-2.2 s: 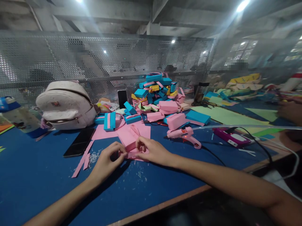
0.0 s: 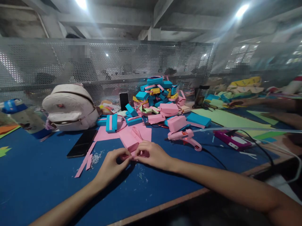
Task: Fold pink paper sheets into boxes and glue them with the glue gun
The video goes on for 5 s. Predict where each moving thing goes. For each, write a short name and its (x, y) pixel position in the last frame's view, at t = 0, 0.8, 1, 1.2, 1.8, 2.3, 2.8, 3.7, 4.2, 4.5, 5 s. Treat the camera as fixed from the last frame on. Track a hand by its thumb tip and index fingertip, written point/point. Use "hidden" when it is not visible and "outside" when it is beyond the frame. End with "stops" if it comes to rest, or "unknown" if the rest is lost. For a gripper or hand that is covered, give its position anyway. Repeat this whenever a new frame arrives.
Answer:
pink hot glue gun: (183, 136) (183, 136) (183, 136) (183, 136) (183, 136) (184, 135) (177, 136) (142, 139) (143, 139) (145, 140) (151, 140)
folded pink paper strip: (132, 156) (132, 156) (134, 153) (133, 151) (137, 156) (147, 158) (143, 156) stops
left hand: (132, 156)/(132, 160) (132, 156)/(132, 161) (129, 153)/(130, 156) (127, 149)/(128, 151) (129, 151)/(129, 157) (140, 153)/(142, 154) (126, 150)/(130, 152) (129, 171)/(133, 159) (128, 171)/(134, 159) stops
right hand: (134, 159)/(137, 158) (134, 159)/(137, 158) (137, 154)/(134, 152) (140, 149)/(137, 149) (172, 160)/(182, 171) (189, 142)/(187, 135) (178, 141)/(176, 142) (144, 144)/(141, 144) (145, 143)/(143, 145) (148, 144)/(149, 146) (153, 144)/(154, 145)

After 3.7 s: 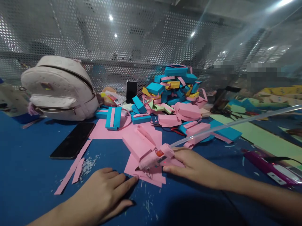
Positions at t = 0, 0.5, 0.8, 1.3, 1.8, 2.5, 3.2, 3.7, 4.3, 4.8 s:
pink hot glue gun: (158, 157) (159, 156) (162, 156) (171, 159) (185, 161) (203, 168) (205, 168) (193, 165) (181, 162) (166, 158)
left hand: (132, 202)/(139, 180) (131, 200)/(140, 180) (131, 199)/(140, 181) (132, 198)/(141, 180) (131, 195)/(142, 181) (133, 195)/(142, 182) (134, 194)/(142, 182) (134, 195)/(142, 183) (133, 197)/(141, 182) (131, 200)/(139, 182)
right hand: (162, 167)/(153, 162) (163, 165)/(156, 162) (167, 166)/(164, 165) (177, 168)/(172, 165) (191, 172)/(185, 169) (211, 181)/(192, 168) (213, 180)/(194, 169) unknown

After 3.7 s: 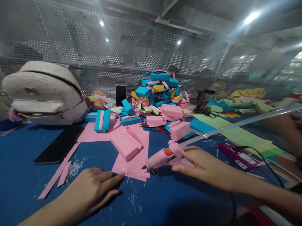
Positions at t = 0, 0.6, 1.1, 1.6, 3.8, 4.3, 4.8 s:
pink hot glue gun: (166, 156) (156, 155) (144, 153) (136, 152) (165, 158) (169, 161) (172, 165)
left hand: (118, 190)/(127, 179) (117, 192)/(126, 179) (116, 195)/(125, 179) (115, 196)/(124, 179) (116, 190)/(126, 178) stops

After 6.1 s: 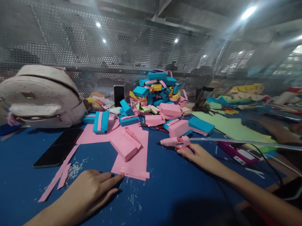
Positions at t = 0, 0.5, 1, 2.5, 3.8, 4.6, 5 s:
pink hot glue gun: (177, 143) (182, 144) (188, 155) stops
pink paper box: (126, 144) (126, 144) (126, 144) (126, 144) (126, 146) (128, 153) (129, 154)
folded pink paper strip: (135, 173) (135, 173) (133, 175) (137, 167) (139, 143) (135, 152) (134, 151)
left hand: (115, 189)/(126, 179) (115, 189)/(126, 180) (112, 175)/(115, 174) (108, 156)/(109, 146) (125, 158)/(107, 127) (127, 166)/(113, 135) (130, 171)/(114, 136)
right hand: (177, 149)/(177, 151) (184, 152)/(184, 153) (203, 183)/(197, 182) (155, 161)/(155, 163) (150, 132)/(152, 137) (135, 135)/(137, 142) (127, 132)/(127, 137)

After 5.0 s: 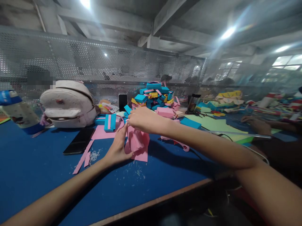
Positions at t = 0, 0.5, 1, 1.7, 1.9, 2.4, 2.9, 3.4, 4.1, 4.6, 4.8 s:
pink paper box: (135, 140) (137, 140) (136, 138) (137, 140) (138, 140) (137, 137) (134, 134) stops
folded pink paper strip: (139, 137) (139, 138) (139, 136) (139, 138) (139, 138) (138, 134) (135, 132) (135, 134) (135, 134) (136, 135) (136, 136)
left hand: (137, 151)/(127, 124) (136, 151)/(127, 124) (134, 149)/(125, 123) (137, 151)/(130, 124) (137, 152)/(130, 125) (134, 149)/(125, 123) (133, 146)/(123, 122) (133, 146)/(123, 121) (133, 145)/(122, 120) (133, 143)/(119, 119) (134, 143)/(119, 119)
right hand: (135, 123)/(135, 126) (133, 121)/(133, 124) (144, 121)/(145, 125) (137, 121)/(137, 124) (135, 121)/(135, 123) (134, 120)/(132, 121) (138, 140)/(138, 139) (137, 140)/(138, 140) (138, 141)/(139, 141) (137, 143)/(135, 137) (136, 143)/(135, 134)

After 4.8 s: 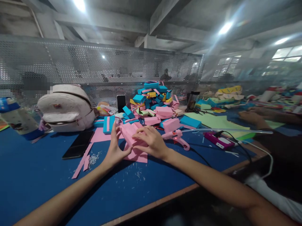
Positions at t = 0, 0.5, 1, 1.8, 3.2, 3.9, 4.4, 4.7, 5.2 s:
pink paper box: (130, 135) (132, 137) (136, 140) (134, 136) (136, 141) (136, 143) (135, 143) (134, 142) (134, 136)
folded pink paper strip: (134, 137) (135, 139) (135, 144) hidden (134, 144) hidden hidden hidden hidden
left hand: (133, 144)/(116, 122) (133, 149)/(133, 131) (134, 151)/(134, 134) (135, 149)/(126, 126) (136, 152)/(132, 132) (136, 151)/(135, 137) (136, 152)/(134, 135) (134, 151)/(133, 133) (135, 149)/(126, 126)
right hand: (134, 145)/(133, 136) (137, 136)/(137, 129) (137, 141)/(138, 140) (137, 145)/(135, 140) (137, 142)/(138, 140) (136, 133)/(135, 133) (134, 130)/(134, 131) (134, 134)/(132, 132) (134, 134)/(134, 135)

